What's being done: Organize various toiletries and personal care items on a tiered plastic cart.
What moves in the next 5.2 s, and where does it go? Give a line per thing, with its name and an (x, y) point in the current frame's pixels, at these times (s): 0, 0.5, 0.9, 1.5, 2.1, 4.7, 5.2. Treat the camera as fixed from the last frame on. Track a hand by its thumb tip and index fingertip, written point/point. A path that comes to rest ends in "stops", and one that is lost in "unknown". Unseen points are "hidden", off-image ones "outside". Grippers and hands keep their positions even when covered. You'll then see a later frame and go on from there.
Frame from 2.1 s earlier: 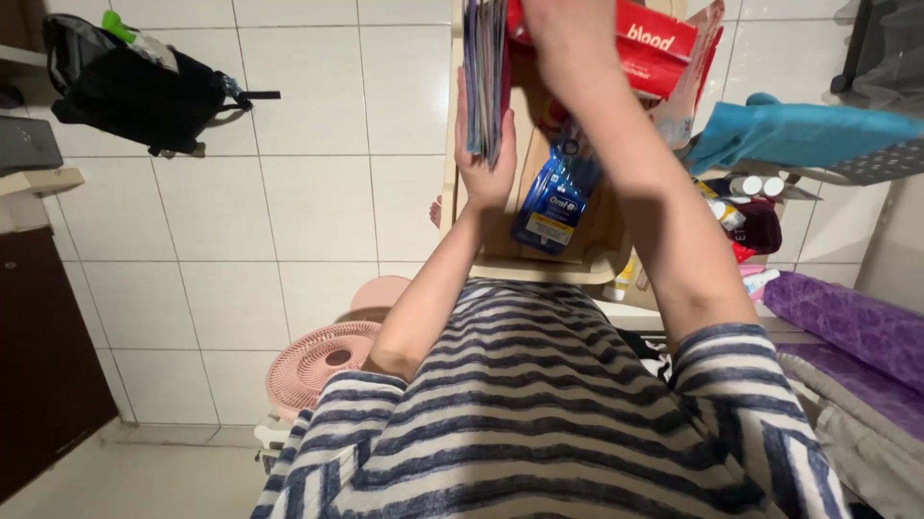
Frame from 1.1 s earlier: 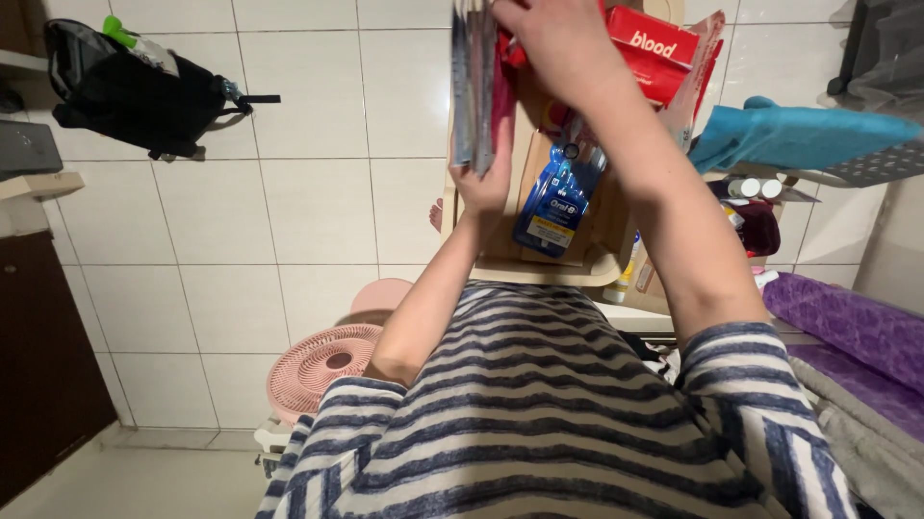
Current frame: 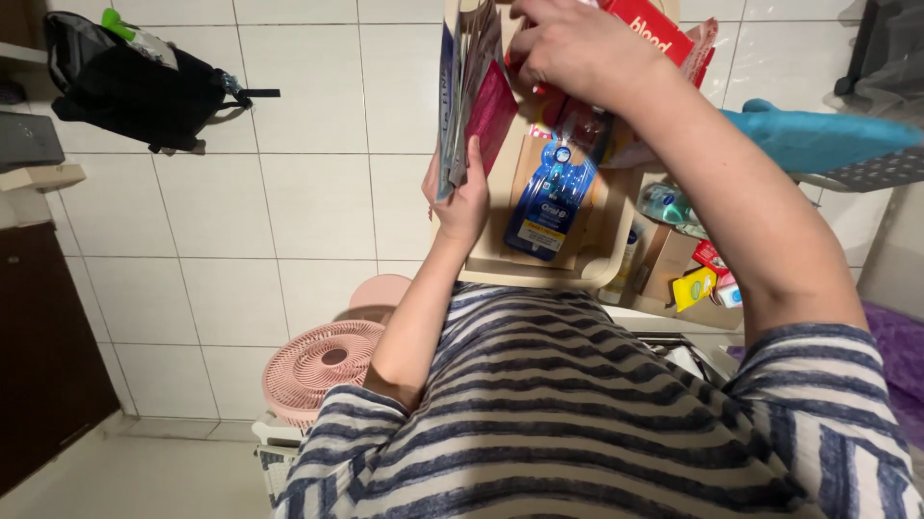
stack of sheet mask packets: (474, 98) (485, 95) (502, 89) (509, 149) (502, 146) (503, 145) (509, 133)
open red sanitary pad pack: hidden hidden hidden hidden (545, 3) (542, 26) (530, 32)
red Blood sanitary pad pack: (650, 32) (650, 32) (650, 32) (650, 32) (654, 62) (664, 50) (649, 58)
left hand: (474, 140)/(470, 137) (511, 164)/(457, 99) (541, 183)/(483, 85) (542, 43)/outside (532, 92)/(513, 18) (478, 79)/outside (500, 82)/outside
right hand: (540, 83)/(528, 85) (518, 85)/(529, 64) (524, 66)/outside (509, 40)/outside (534, 42)/(525, 17) (614, 55)/(607, 14) unknown

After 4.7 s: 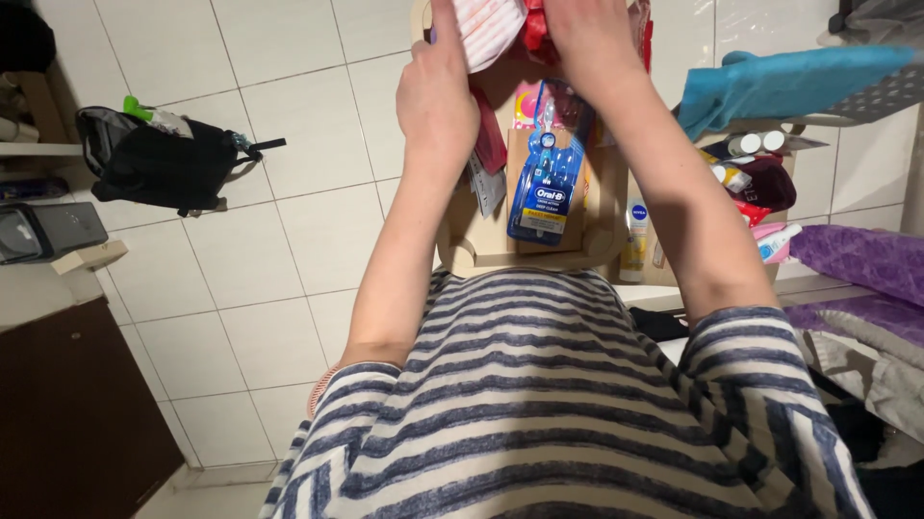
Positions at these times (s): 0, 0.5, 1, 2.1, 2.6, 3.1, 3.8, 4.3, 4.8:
stack of sheet mask packets: (484, 144) (489, 134) (470, 125) (441, 124) (441, 119) (427, 108) (426, 120) (437, 107) (437, 107)
open red sanitary pad pack: (498, 29) (487, 36) (473, 45) (472, 53) stops
red Blood sanitary pad pack: (614, 26) (593, 35) (593, 35) hidden hidden hidden hidden hidden hidden
blue Oral-B toothbrush packs: (549, 170) (549, 170) (549, 170) (549, 170) (549, 170) (549, 170) (549, 170) (546, 162) (583, 174)
brown envelope with pink packets: (523, 137) (523, 137) (523, 137) (523, 137) (523, 137) (523, 137) (523, 137) (523, 137) (555, 174)
left hand: (446, 88)/outside (467, 86)/outside (478, 89)/(451, 59) (501, 209)/(459, 148) (484, 177)/(458, 148) (460, 140)/(452, 128) (467, 172)/(430, 138) (518, 173)/(506, 145) (539, 158)/(523, 124)

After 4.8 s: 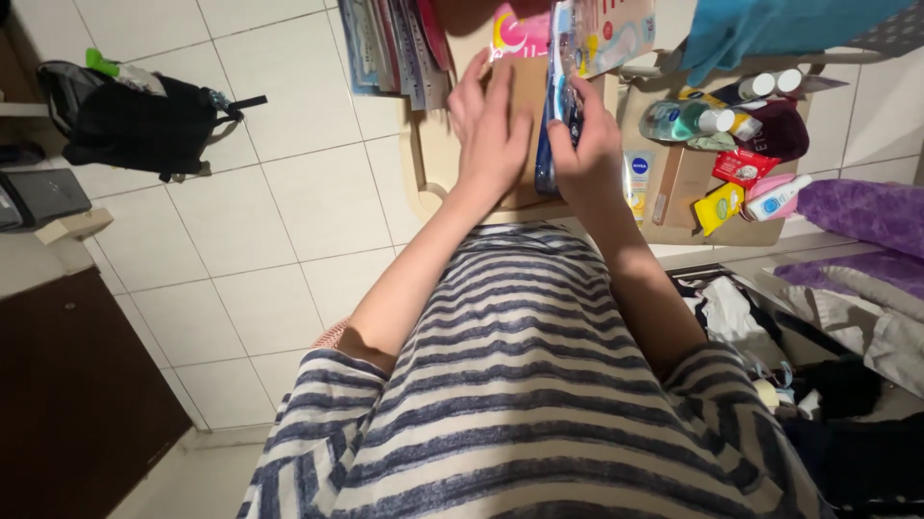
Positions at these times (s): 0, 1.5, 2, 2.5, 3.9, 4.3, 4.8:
blue Oral-B toothbrush packs: (557, 98) outside outside hidden hidden hidden outside
brown envelope with pink packets: (525, 101) (557, 137) (557, 137) (557, 137) (521, 156) (678, 184) (705, 240)
right hand: (558, 121)/(575, 78) (609, 7)/outside (625, 24)/outside (626, 35)/(660, 4) (555, 190)/(562, 163) (674, 215)/(699, 189) (711, 260)/(716, 243)

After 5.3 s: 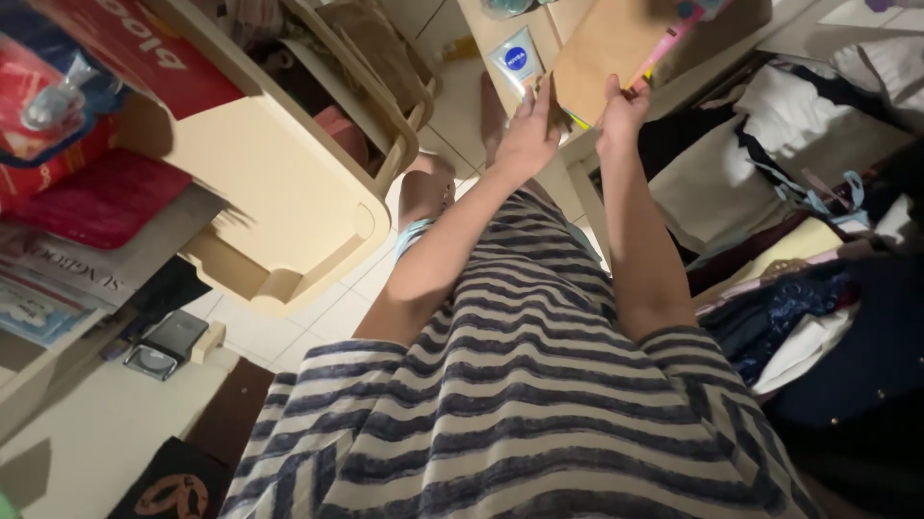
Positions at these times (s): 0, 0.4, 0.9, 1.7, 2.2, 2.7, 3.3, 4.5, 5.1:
brown envelope with pink packets: (618, 55) (570, 47) (543, 47) stops
beige tiered plastic cart: (253, 180) (253, 180) (253, 180) (234, 192) (214, 187) (172, 159) (139, 136) (236, 38) (236, 38)
yellow Vaseline tube: (461, 49) (461, 49) (461, 49) (461, 49) (461, 49) (461, 49) (461, 49) (461, 49) (471, 26)
left hand: (554, 136)/(541, 76) (511, 148)/(508, 104) (402, 134)/(395, 95) (287, 289)/(242, 257) (252, 276)/(208, 247) (178, 236)/(125, 207) (172, 185)/(124, 161) (432, 63)/(442, 37) (444, 47)/(447, 23)
right hand: (614, 77)/(625, 72) (580, 90)/(611, 67) (373, 172)/(363, 126) (273, 268)/(234, 236) (251, 281)/(239, 243) (185, 234)/(185, 203) (189, 176)/(145, 146) (450, 70)/(452, 39) (449, 41)/(445, 21)

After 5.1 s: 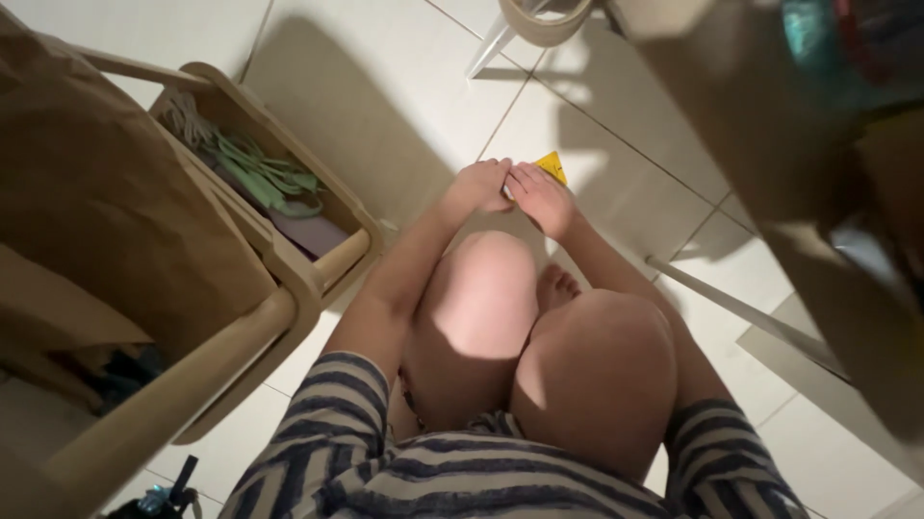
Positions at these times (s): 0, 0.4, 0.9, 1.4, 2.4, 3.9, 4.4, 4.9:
yellow Vaseline tube: (546, 169) (532, 170) (482, 160) (598, 471) (401, 354) hidden hidden hidden
left hand: (506, 207)/(504, 172) (501, 195)/(501, 161) (481, 213)/(462, 184) outside/(588, 495) outside/(456, 414) unknown
right hand: (518, 199)/(507, 170) (514, 191)/(506, 163) (499, 183)/(470, 156) outside outside/(576, 452) unknown

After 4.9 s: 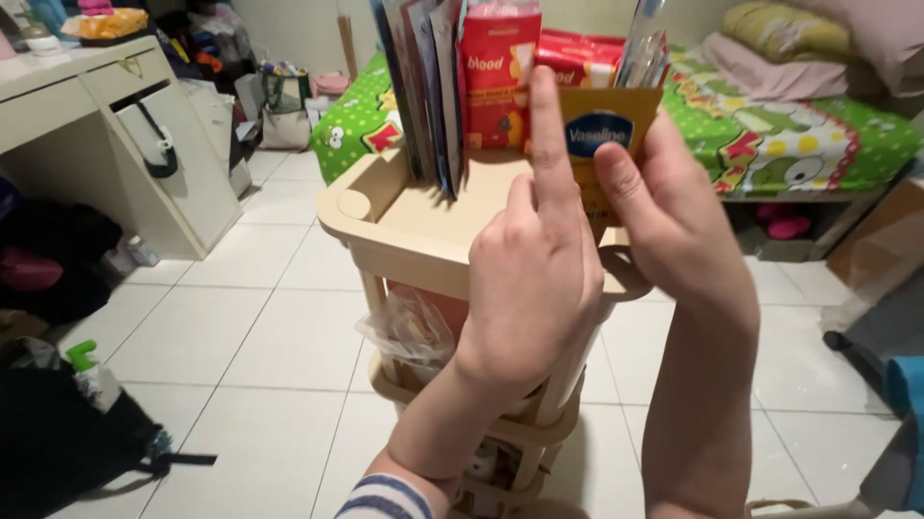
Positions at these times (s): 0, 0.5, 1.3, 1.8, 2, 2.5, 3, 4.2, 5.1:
yellow Vaseline tube: (602, 147) (587, 133) (546, 179) (531, 176) (514, 154) (519, 83) (520, 57) hidden hidden
small white and lilac tube: (706, 498) (706, 498) (706, 498) (706, 498) (706, 498) (706, 498) (706, 498) (706, 498) outside
left hand: (577, 198)/(527, 86) (578, 193)/(537, 78) (562, 249)/(506, 155) (580, 217)/(537, 181) (551, 185)/(521, 153) (522, 132)/(513, 25) (527, 102)/(518, 15) (695, 402)/(712, 386) (689, 509)/(700, 508)
right hand: (608, 150)/(590, 114) (589, 155)/(595, 119) (565, 190)/(590, 158) (538, 196)/(570, 164) (520, 172)/(552, 141) (512, 108)/(544, 79) (516, 78)/(546, 56) (698, 419)/(723, 428) (700, 514)/outside

